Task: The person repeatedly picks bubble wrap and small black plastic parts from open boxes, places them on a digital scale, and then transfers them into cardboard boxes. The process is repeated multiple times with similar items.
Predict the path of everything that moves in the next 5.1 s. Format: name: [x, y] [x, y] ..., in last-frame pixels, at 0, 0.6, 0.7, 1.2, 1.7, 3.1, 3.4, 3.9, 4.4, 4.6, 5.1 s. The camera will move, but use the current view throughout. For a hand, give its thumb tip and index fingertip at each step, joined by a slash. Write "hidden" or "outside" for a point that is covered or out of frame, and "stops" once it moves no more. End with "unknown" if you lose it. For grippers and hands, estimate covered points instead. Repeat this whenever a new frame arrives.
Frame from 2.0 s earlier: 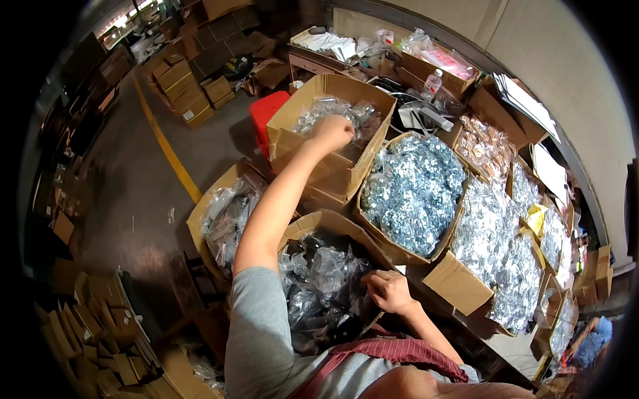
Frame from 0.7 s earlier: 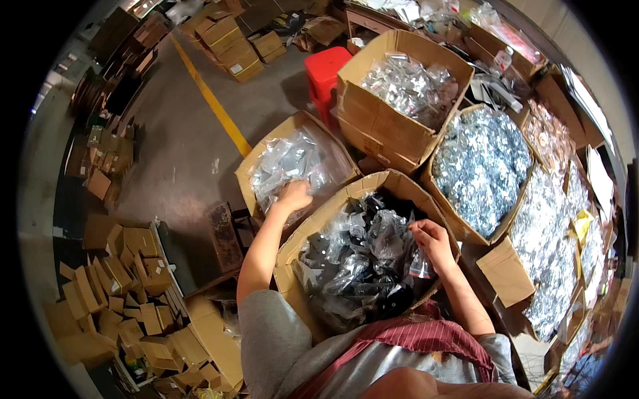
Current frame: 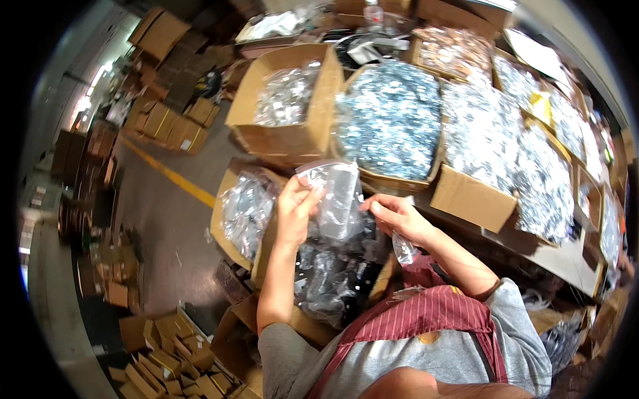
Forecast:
clear bag with grey part: [335, 198] [573, 213] [589, 227] [605, 215] [587, 196] [591, 203] stops
small clear bag of metal hardware: [403, 247] [562, 269] [576, 276] [594, 233] hidden hidden hidden hidden hidden hidden hidden
left hand: [320, 188]/[315, 182] [538, 204]/[534, 197] [541, 204]/[536, 196] [462, 199]/[455, 186] [334, 223]/[317, 212] [364, 214]/[340, 203] [355, 225]/[349, 219] [341, 228]/[343, 224] [350, 236]/[348, 220] [357, 230]/[354, 222] [356, 237]/[355, 224]
right hand: [374, 206]/[366, 214] [569, 222]/[566, 229] [584, 234]/[582, 239] [610, 219]/[603, 222] [598, 195]/[601, 191] [411, 263]/[400, 260] [428, 238]/[420, 235] [429, 229]/[422, 228] [415, 236]/[404, 232] [418, 236]/[408, 232] [419, 236]/[413, 238]

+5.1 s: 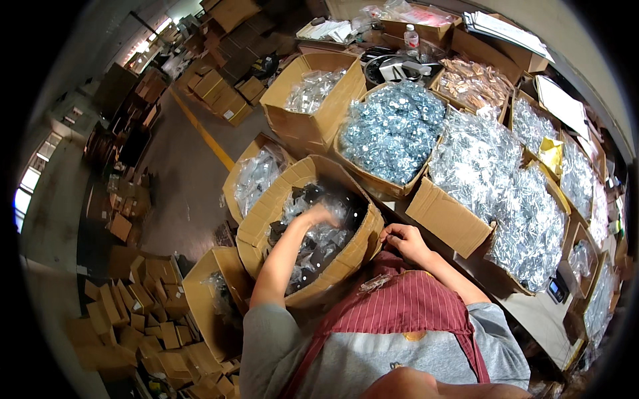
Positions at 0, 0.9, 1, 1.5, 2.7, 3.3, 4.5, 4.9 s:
bunch of bagged black legs with square plates: hidden hidden [337, 219] [311, 217] [257, 259] [275, 263] [522, 339] [524, 332]
single black leg in clear bag: hidden hidden hidden hidden [324, 188] [317, 164] [546, 311] [550, 290]
left hand: [338, 225]/[341, 215] [339, 232]/[345, 220] [343, 232]/[344, 223] [318, 231]/[316, 221] [269, 259]/[251, 255] [282, 267]/[269, 258] [520, 349]/[528, 331] [527, 329]/[534, 316]
right hand: [389, 238]/[383, 238] [387, 242]/[382, 238] [386, 244]/[382, 241] [396, 234]/[392, 229] [339, 200]/[332, 193] [326, 180]/[322, 179] [528, 341]/[527, 328] [543, 321]/[537, 308]

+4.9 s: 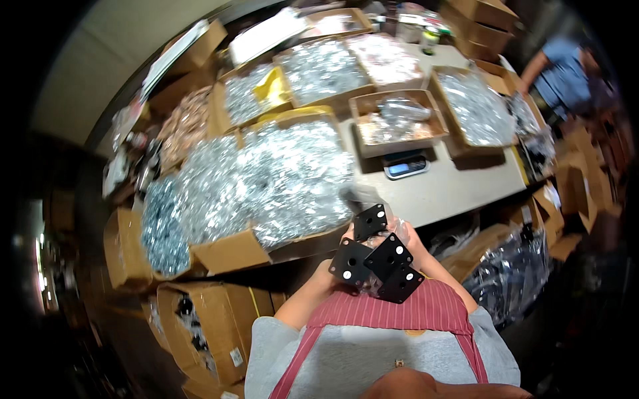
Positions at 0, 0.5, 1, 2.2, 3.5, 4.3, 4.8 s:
shallow cardboard tray: [397, 122] [397, 122] [397, 122] [397, 122] [397, 122] [399, 123] [458, 85]
clear bag with grey part: [403, 110] [403, 110] [403, 110] [403, 110] [403, 110] [403, 110] [465, 77]
bunch of bagged black legs with square plates: [376, 259] [178, 323] [183, 324] [423, 176] [366, 185] [342, 179] [311, 172]
left hand: [374, 257]/[376, 234] [174, 326]/[169, 320] [179, 338]/[173, 327] [430, 196]/[421, 167] [379, 181]/[372, 165] [360, 180]/[363, 168] [331, 172]/[323, 159]
right hand: [387, 230]/[371, 224] [380, 177]/[372, 176] [407, 158]/[401, 157] [431, 167]/[416, 162] [447, 151]/[443, 134] [433, 132]/[424, 138] [506, 111]/[487, 108]

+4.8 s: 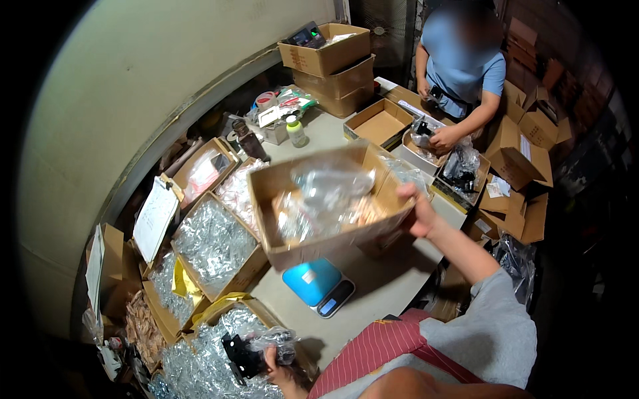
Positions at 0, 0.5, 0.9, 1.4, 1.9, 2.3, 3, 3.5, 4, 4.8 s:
shallow cardboard tray: [332, 204] [406, 82] [392, 88] [405, 83] [465, 90] [464, 140] [303, 260] [308, 268] stops
clear bag with grey part: [334, 186] [398, 88] [382, 122] hidden hidden hidden hidden hidden hidden hidden
bunch of bagged black legs with square plates: [258, 352] [268, 296] [284, 236] [306, 164] [380, 117] [367, 119] stops
left hand: [272, 347]/[260, 336] [280, 295]/[261, 285] [298, 250]/[277, 234] [315, 182]/[303, 171] [381, 121]/[374, 112] [338, 137]/[330, 124] [166, 329]/[160, 322] [149, 361]/[144, 363] [145, 321]/[139, 320] [183, 308]/[172, 294]
right hand: [398, 190]/[378, 194] [419, 90]/[424, 90] [395, 110]/[405, 84] [417, 114]/[423, 81] [493, 125]/[506, 110] [513, 168]/[503, 160] [340, 229]/[338, 231] [379, 232]/[369, 233] [392, 283]/[389, 278] [385, 289]/[385, 284]

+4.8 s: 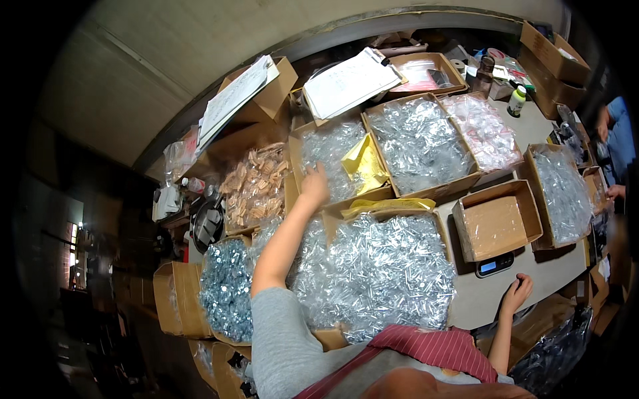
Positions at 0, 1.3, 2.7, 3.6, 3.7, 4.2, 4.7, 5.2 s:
small bag of silver screws: hidden [389, 144] [497, 235] [497, 235] [497, 235] [497, 235] [497, 235] hidden
small bag of white parts: hidden hidden [478, 136] [495, 208] [495, 208] [495, 208] [495, 208] hidden
left hand: [323, 185]/[318, 164] [392, 138]/[390, 134] [495, 139]/[483, 131] [550, 176]/[542, 176] [547, 178]/[540, 179] [431, 208]/[422, 193] [371, 217]/[366, 214] [287, 217]/[281, 218]
right hand: [518, 283]/[520, 279] [516, 282]/[517, 278] [526, 273]/[524, 271] [526, 273]/[523, 272] [526, 272]/[523, 272] [530, 269]/[526, 270] [531, 264]/[529, 262] [533, 267]/[535, 261]

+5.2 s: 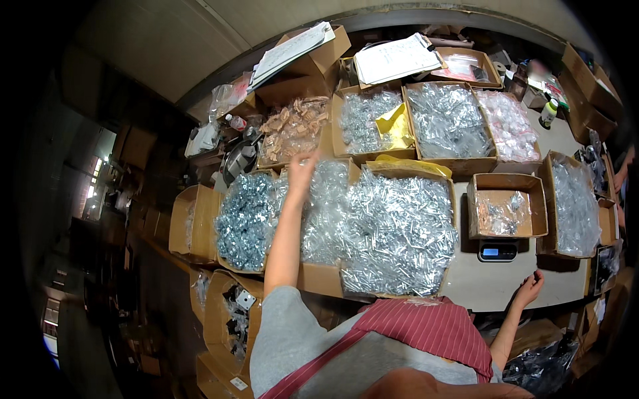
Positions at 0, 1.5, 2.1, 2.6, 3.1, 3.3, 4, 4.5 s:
small bag of bluish metal fittings: hidden [243, 195] [299, 223] [516, 211] [516, 211] [516, 211] hidden hidden
left hand: [318, 157]/[312, 158] [255, 197]/[251, 186] [300, 207]/[302, 196] [426, 238]/[433, 225] [260, 304]/[262, 296] [232, 304]/[233, 298] [214, 291]/[214, 287] [225, 287]/[222, 283]
right hand: [534, 276]/[537, 271] [524, 282]/[526, 278] [523, 280]/[526, 273] [522, 275]/[521, 271] [524, 265]/[524, 260] [517, 279]/[518, 271] [243, 325]/[234, 323] [252, 321]/[247, 316]

